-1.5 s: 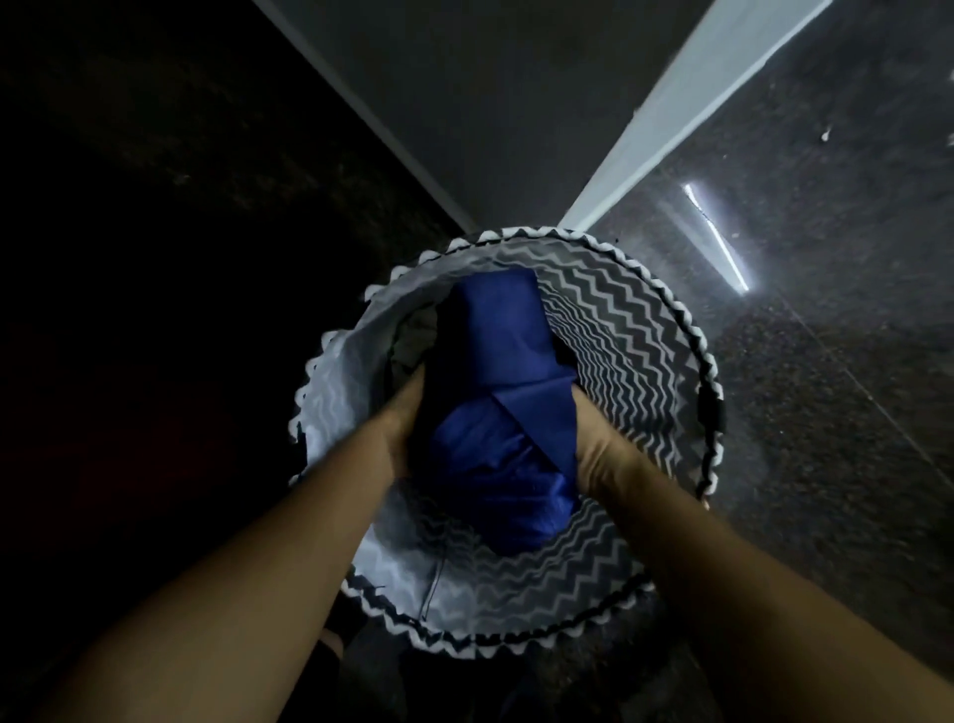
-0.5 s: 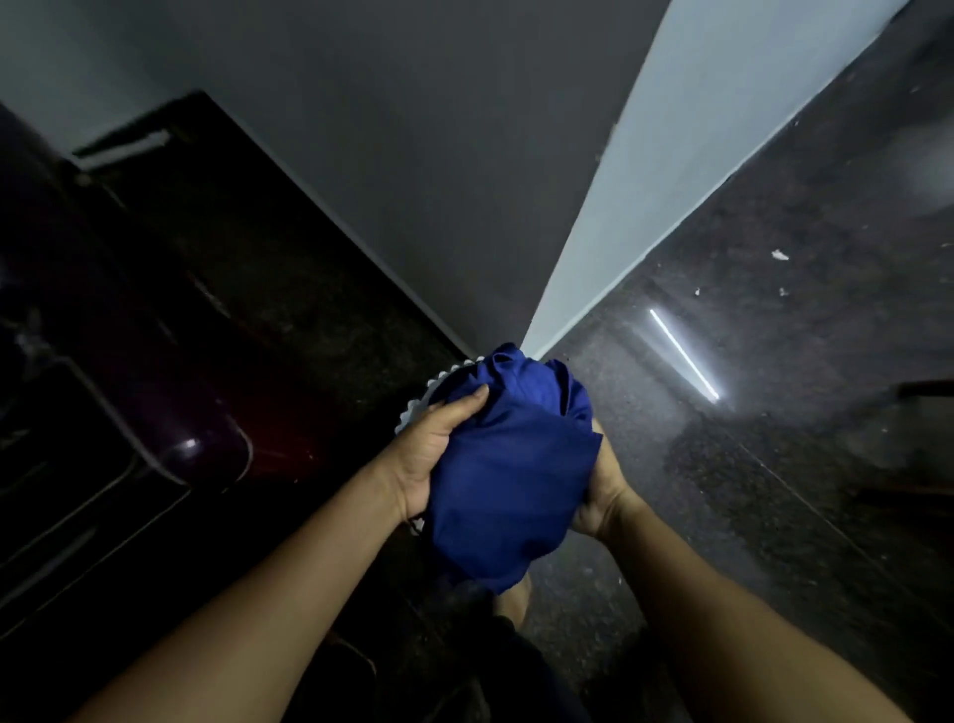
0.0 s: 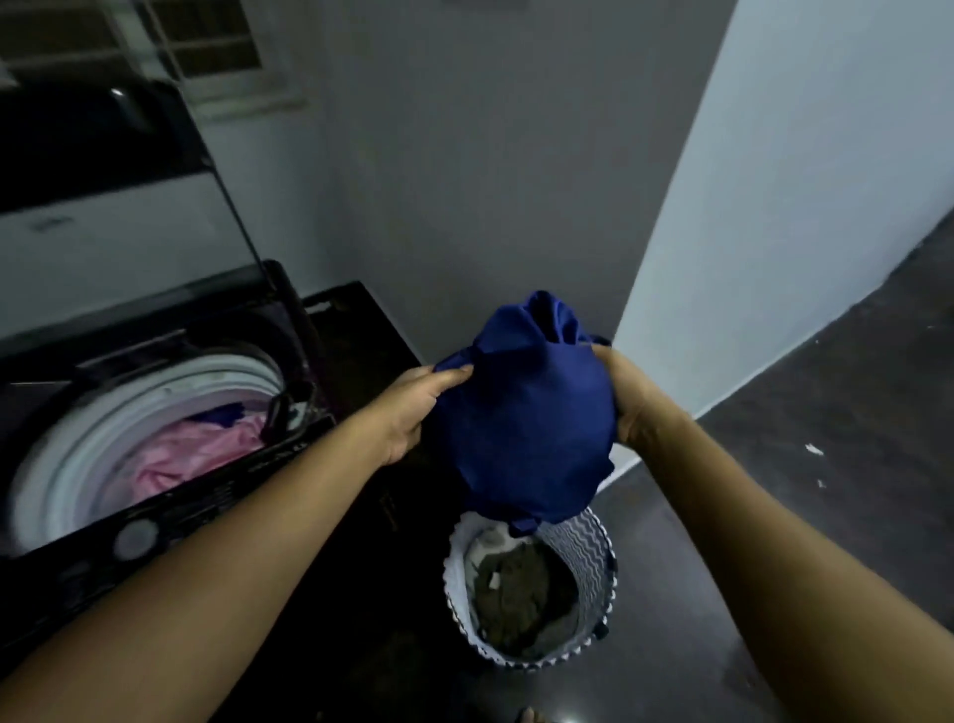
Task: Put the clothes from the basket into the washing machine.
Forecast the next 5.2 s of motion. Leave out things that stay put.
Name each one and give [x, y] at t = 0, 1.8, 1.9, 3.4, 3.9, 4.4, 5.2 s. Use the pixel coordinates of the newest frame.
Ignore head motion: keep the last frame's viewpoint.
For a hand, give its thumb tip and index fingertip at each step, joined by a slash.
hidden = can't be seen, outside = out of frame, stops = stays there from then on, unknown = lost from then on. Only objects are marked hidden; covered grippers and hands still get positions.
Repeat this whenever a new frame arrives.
blue satin cloth: [529, 417] outside outside [71, 410] [61, 399] [121, 437] [12, 368]
right hand: [566, 361]/[568, 369] [121, 239]/[119, 249] [133, 214]/[109, 213] [158, 458]/[156, 473] [179, 453]/[187, 424] [216, 508]/[241, 513] [324, 340]/[345, 331]

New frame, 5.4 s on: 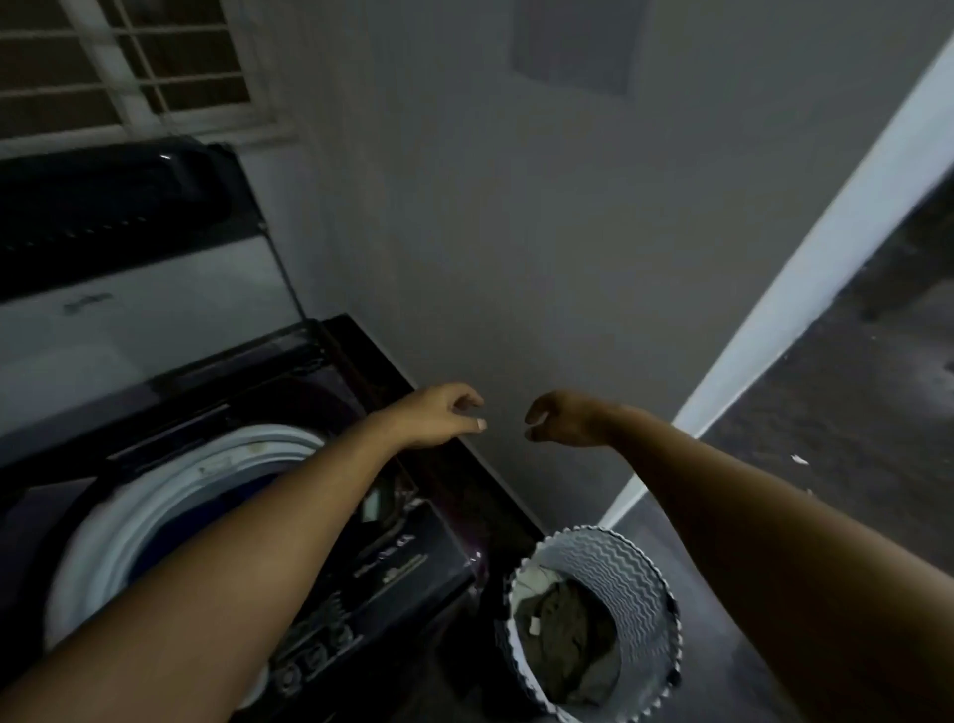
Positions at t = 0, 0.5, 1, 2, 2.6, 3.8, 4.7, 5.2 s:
blue satin cloth: [194, 522] [194, 522] [194, 522] [194, 522] [194, 522] [194, 522] [189, 571] [219, 561]
olive T-shirt with orange print: [566, 638] [566, 638] [566, 638] [574, 627] [602, 611] [222, 457] [247, 486] [274, 493]
left hand: [487, 425]/[481, 403] [599, 548]/[592, 537] [561, 620]/[548, 607] [546, 613]/[547, 613] [585, 570]/[602, 586] [108, 445]/[131, 442] [230, 638]/[227, 546] unknown
right hand: [525, 435]/[530, 421] [635, 546]/[632, 537] [579, 630]/[580, 628] [583, 620]/[573, 623] [632, 605]/[621, 593] [291, 383]/[280, 397] [277, 553]/[248, 500] unknown

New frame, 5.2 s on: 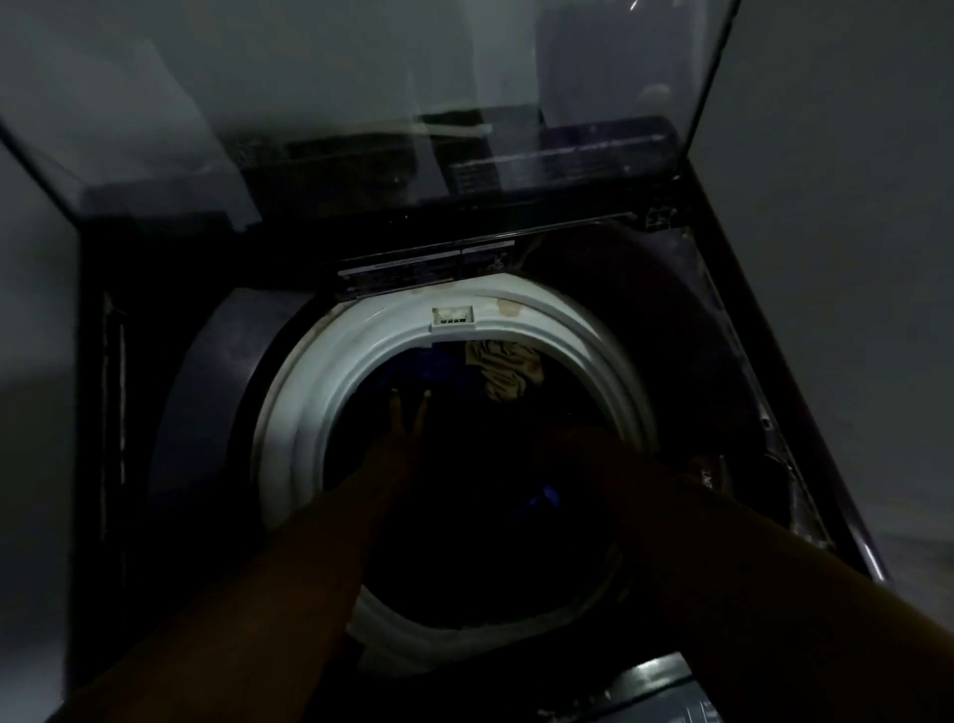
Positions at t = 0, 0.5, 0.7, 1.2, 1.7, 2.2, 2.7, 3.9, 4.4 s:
blue satin cloth: [465, 484] [499, 484] stops
off-white garment: [698, 557] [698, 557] [698, 557] [698, 557] [698, 557] [698, 557] [681, 564] [857, 675] outside

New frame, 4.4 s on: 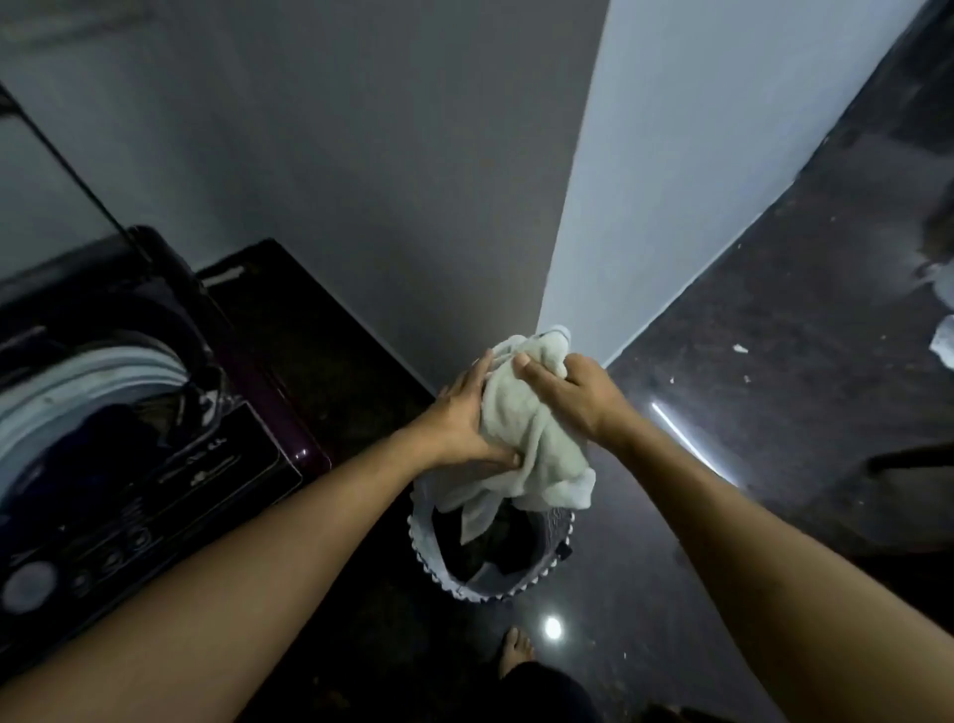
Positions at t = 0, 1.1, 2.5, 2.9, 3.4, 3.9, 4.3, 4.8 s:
off-white garment: [529, 425] [369, 132] outside outside outside [15, 491] outside outside
left hand: [523, 461]/[486, 349] outside outside [41, 509]/[0, 450] unknown
right hand: [521, 355]/[526, 383] [454, 354]/[543, 219] [81, 406]/[112, 374] [56, 494]/[65, 449] unknown

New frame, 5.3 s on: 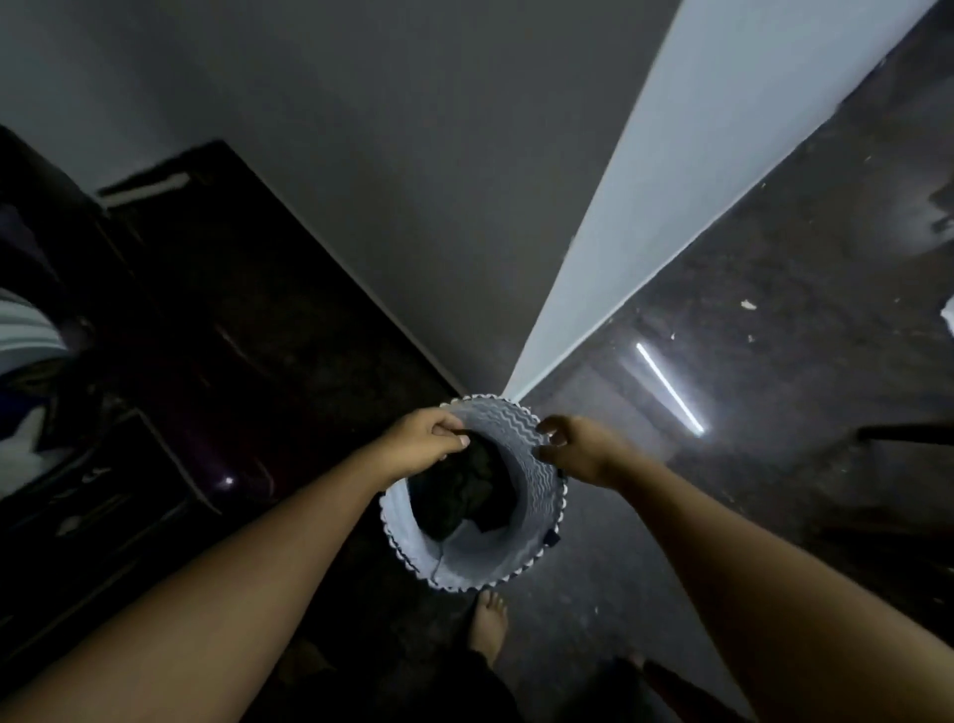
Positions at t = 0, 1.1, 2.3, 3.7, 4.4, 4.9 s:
dark green T-shirt with white lettering: [462, 484] [455, 460] [473, 496] outside outside outside
left hand: [463, 446]/[459, 434] [453, 461]/[446, 459] [460, 468]/[465, 481] outside outside outside
right hand: [535, 454]/[539, 434] [470, 468]/[492, 443] [464, 460]/[454, 480] [32, 274]/[195, 155] outside outside

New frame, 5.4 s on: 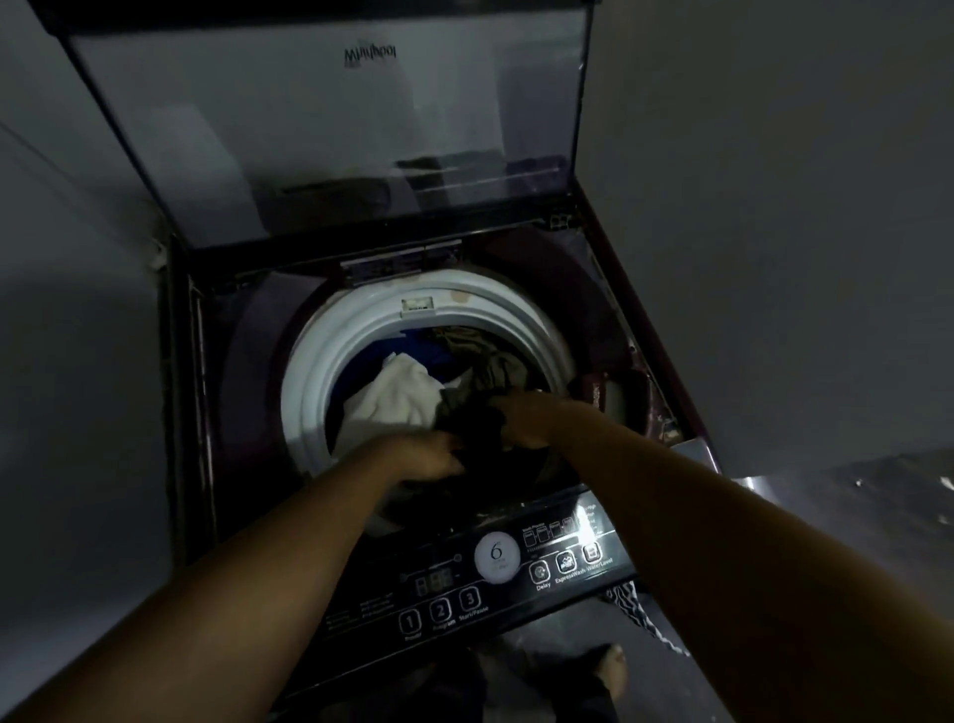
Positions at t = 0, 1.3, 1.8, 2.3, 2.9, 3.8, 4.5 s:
dark green T-shirt with white lettering: [484, 410] hidden hidden hidden hidden hidden [689, 486]
dark striped garment: [652, 549] [652, 549] [652, 549] [652, 549] [624, 522] [708, 559] outside
left hand: [463, 466]/[456, 459] [872, 402]/[864, 383] [769, 529]/[767, 522] [655, 528]/[642, 515] [612, 529]/[613, 528] [670, 551]/[671, 535] [938, 545]/[943, 535]
right hand: [495, 430]/[486, 411] [939, 442]/[905, 417] [833, 561]/[812, 547] [676, 547]/[671, 535] [631, 539]/[628, 537] [723, 534]/[712, 538] outside

